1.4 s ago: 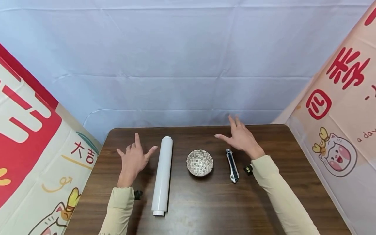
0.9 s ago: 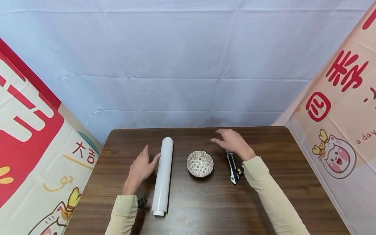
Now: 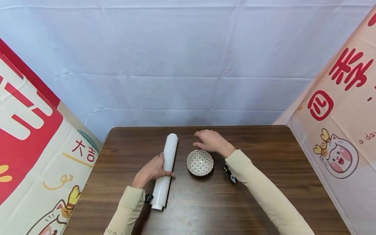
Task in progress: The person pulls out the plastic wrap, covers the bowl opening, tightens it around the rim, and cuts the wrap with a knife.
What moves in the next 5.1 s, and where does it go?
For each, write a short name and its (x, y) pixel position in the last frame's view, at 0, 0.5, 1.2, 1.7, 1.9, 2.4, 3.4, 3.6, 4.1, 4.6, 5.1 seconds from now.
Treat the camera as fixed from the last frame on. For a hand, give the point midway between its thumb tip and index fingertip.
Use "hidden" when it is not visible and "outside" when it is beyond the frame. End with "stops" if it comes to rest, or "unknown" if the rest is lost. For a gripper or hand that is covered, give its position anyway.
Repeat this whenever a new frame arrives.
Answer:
white roll of plastic wrap: (165, 170) (168, 166) (170, 165) (179, 152) (181, 155) (185, 152) (195, 138) (196, 139) (198, 142) stops
left hand: (173, 163) (174, 165) (169, 191) (160, 163) (156, 164) (160, 156) (168, 133) (168, 133) (174, 136) (179, 142) (180, 142)
right hand: (198, 140) (185, 138) (187, 135) (210, 135) (214, 139) (222, 142) (231, 137) (228, 140) (233, 141) (233, 140) (232, 136)

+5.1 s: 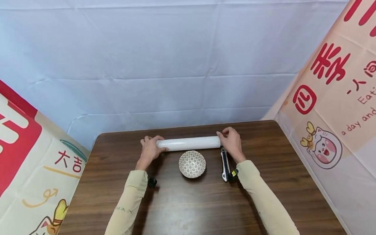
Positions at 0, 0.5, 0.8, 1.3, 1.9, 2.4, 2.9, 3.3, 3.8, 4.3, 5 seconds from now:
left hand: (170, 144) (169, 143) (169, 145) (170, 146) (174, 146) (176, 142) (172, 137) (171, 137) (173, 136) (172, 136) (172, 142)
right hand: (222, 135) (218, 142) (219, 138) (217, 133) (199, 139) (200, 136) (214, 134) (219, 130) (220, 126) (215, 134) (213, 131)

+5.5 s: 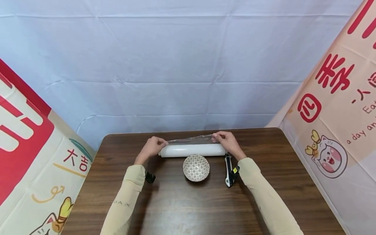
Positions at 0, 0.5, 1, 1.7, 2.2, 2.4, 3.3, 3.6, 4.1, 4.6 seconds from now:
left hand: (172, 143) (171, 137) (171, 135) (169, 131) (169, 128) (169, 128) (169, 123) (169, 122) (169, 120) (169, 117)
right hand: (217, 135) (218, 134) (218, 134) (218, 130) (217, 127) (217, 126) (218, 123) (218, 122) (218, 119) (219, 116)

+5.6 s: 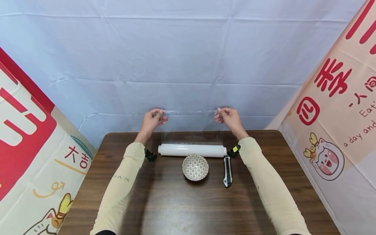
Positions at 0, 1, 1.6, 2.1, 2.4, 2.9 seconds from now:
white roll of plastic wrap: (192, 150) (192, 151) (192, 151) (192, 140) (192, 143) (192, 144)
left hand: (169, 111) (168, 104) (166, 97) (164, 85) (164, 82) (165, 78)
right hand: (220, 111) (223, 104) (223, 95) (226, 82) (228, 79) (227, 75)

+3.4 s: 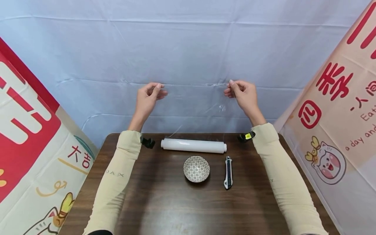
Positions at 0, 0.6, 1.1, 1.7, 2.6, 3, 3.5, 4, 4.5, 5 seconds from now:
left hand: (167, 86) (167, 84) (168, 88) (166, 104) (164, 120) (163, 131) (163, 145) (162, 157) (161, 166) (162, 174)
right hand: (232, 85) (231, 84) (233, 88) (232, 104) (232, 123) (232, 133) (231, 146) (230, 159) (230, 168) (231, 174)

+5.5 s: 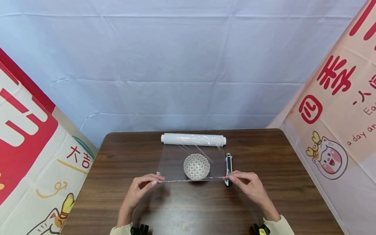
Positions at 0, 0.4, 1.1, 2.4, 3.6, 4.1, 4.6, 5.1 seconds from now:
left hand: (163, 183) (161, 187) (165, 191) (173, 173) (188, 164) (188, 164) (183, 163) (188, 163)
right hand: (232, 178) (229, 185) (226, 188) (224, 172) (214, 163) (214, 165) (217, 165) (213, 164)

